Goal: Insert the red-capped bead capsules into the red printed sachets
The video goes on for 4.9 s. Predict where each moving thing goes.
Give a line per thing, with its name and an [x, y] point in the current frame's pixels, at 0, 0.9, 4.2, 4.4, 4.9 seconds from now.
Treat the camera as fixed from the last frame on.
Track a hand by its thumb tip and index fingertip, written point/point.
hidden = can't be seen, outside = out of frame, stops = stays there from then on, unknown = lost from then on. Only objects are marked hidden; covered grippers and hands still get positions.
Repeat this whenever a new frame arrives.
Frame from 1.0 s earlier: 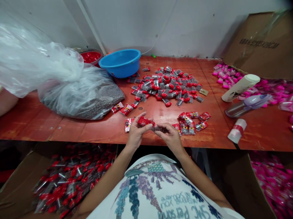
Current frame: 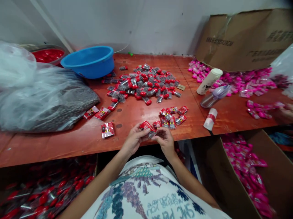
bunch of red printed sachets: [146, 128] [161, 129] hidden hidden [106, 129]
left hand: [150, 130]/[148, 124] [164, 132]/[162, 124] [37, 170]/[42, 151] [93, 135]/[93, 131] [106, 133]/[104, 126]
right hand: [153, 137]/[155, 130] [172, 136]/[175, 132] [181, 160]/[178, 156] [150, 155]/[145, 153] [110, 131]/[108, 124]

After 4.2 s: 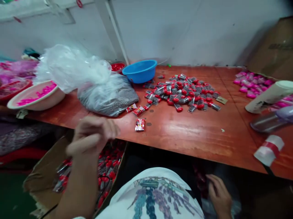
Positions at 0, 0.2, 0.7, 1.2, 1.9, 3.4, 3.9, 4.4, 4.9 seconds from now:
bunch of red printed sachets: hidden hidden [140, 122] [138, 122] hidden [146, 135] [143, 139] [147, 136] [143, 137]
left hand: [108, 128]/[111, 119] [133, 122]/[132, 120] [139, 125]/[139, 119] [139, 125]/[137, 122] [133, 126]/[133, 120] [152, 133]/[150, 131] [147, 138]/[147, 138] [152, 134]/[152, 133] [146, 133]/[147, 134]
right hand: [210, 184]/[207, 178] [175, 159]/[169, 155] [143, 124]/[142, 118] [143, 122]/[141, 121] [146, 134]/[147, 135] [163, 124]/[162, 118] [153, 139]/[153, 131] [159, 135]/[156, 130] [165, 129]/[163, 126]

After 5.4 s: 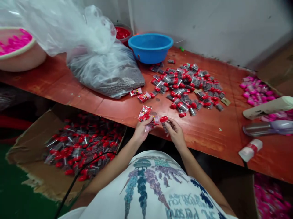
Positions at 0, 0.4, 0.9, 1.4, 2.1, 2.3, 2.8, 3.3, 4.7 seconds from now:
bunch of red printed sachets: [147, 122] [151, 119] [153, 115] [153, 116] [156, 114] [156, 115] [158, 114] [157, 115] [157, 116]
red-capped bead capsule: [165, 123] [168, 122] [168, 123] [170, 122] [169, 124] [172, 123] [173, 123] [172, 124] [169, 123]
red printed sachet: [155, 120] [160, 120] [164, 120] [165, 119] [162, 117] [165, 118] stops
left hand: [153, 118]/[152, 116] [158, 117]/[156, 114] [162, 116]/[159, 112] [166, 124]/[161, 111] [169, 121]/[163, 111] [169, 123]/[164, 110] [169, 122]/[165, 114] [167, 121]/[163, 116] [166, 124]/[163, 117]
right hand: [166, 124]/[165, 119] [168, 125]/[167, 119] [168, 127]/[165, 119] [168, 127]/[167, 118] [167, 128]/[166, 121] [169, 127]/[168, 121] [170, 126]/[171, 122] [168, 127]/[169, 120] [168, 128]/[169, 124]

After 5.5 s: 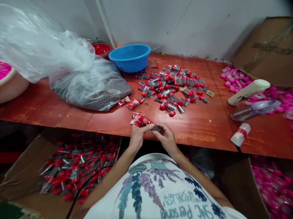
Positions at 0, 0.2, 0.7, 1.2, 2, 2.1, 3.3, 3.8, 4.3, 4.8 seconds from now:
bunch of red printed sachets: [141, 122] [143, 124] [147, 127] [152, 126] [144, 124] [144, 126] [141, 122] [142, 121] [142, 120] [139, 120]
red-capped bead capsule: [155, 127] [154, 125] [156, 125] [182, 123] stops
red printed sachet: [146, 122] [150, 122] [154, 124] [182, 123] stops
left hand: [153, 125]/[148, 119] [155, 128]/[150, 121] [155, 127]/[153, 123] [157, 126]/[154, 123] [147, 120]/[145, 118] [145, 118]/[142, 117] [149, 120]/[145, 119] [154, 127]/[150, 120] [153, 124]/[149, 119] [151, 123]/[148, 120]
right hand: [154, 132]/[155, 125] [154, 131]/[157, 121] [159, 131]/[161, 126] [168, 127]/[168, 122] [161, 115]/[159, 111] [170, 110]/[170, 105] [156, 127]/[153, 123] [160, 124]/[156, 122] [161, 125]/[156, 122] [157, 127]/[153, 121]

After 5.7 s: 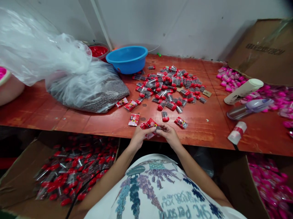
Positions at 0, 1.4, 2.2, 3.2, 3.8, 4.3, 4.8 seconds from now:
bunch of red printed sachets: [146, 127] [143, 127] [142, 127] [137, 122] [139, 123] [140, 123] [136, 121]
red-capped bead capsule: [155, 125] [186, 119] stops
red printed sachet: [153, 124] [186, 119] stops
red-capped bead capsule: [165, 116] [163, 118] [155, 125] [153, 128] stops
red printed sachet: hidden hidden [145, 125] [144, 122] [145, 123] [148, 120] [143, 119]
left hand: [156, 129]/[155, 125] [145, 124]/[143, 122] [145, 120]/[143, 120] [149, 126]/[145, 122] [151, 126]/[148, 126] [150, 126]/[147, 123] [148, 125]/[145, 122]
right hand: [157, 131]/[157, 126] [164, 117]/[159, 116] [154, 129]/[153, 124] [151, 132]/[150, 127] [151, 132]/[152, 129] [155, 128]/[155, 127] [153, 131]/[151, 124]

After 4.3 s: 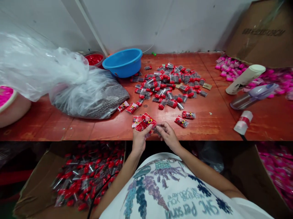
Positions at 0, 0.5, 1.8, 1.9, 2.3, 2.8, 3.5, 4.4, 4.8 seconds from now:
bunch of red printed sachets: [142, 124] [139, 123] [141, 125] [140, 125] [142, 128] [145, 133] [140, 126] [141, 125] [138, 123]
red-capped bead capsule: [157, 127] [154, 127] [154, 128] [152, 127] [151, 127] [175, 117] [181, 117] stops
red printed sachet: [149, 120] [144, 120] [144, 124] [144, 123] [146, 125] [174, 116] [181, 117] stops
red-capped bead capsule: [163, 104] [163, 104] [163, 104] [163, 104] [163, 104] [163, 104] [161, 106] [152, 123] [151, 126]
left hand: [152, 126]/[149, 124] [150, 125]/[147, 123] [152, 127]/[149, 126] [152, 128]/[149, 126] [152, 128]/[149, 127] [147, 129]/[147, 124] [145, 123]/[141, 122] [142, 118]/[140, 119] [143, 121]/[141, 120]
right hand: [158, 127]/[157, 127] [156, 130]/[154, 124] [155, 131]/[154, 126] [155, 130]/[155, 125] [154, 131]/[154, 124] [179, 119]/[180, 117] [161, 108]/[156, 105] [153, 128]/[150, 123] [153, 130]/[149, 125]

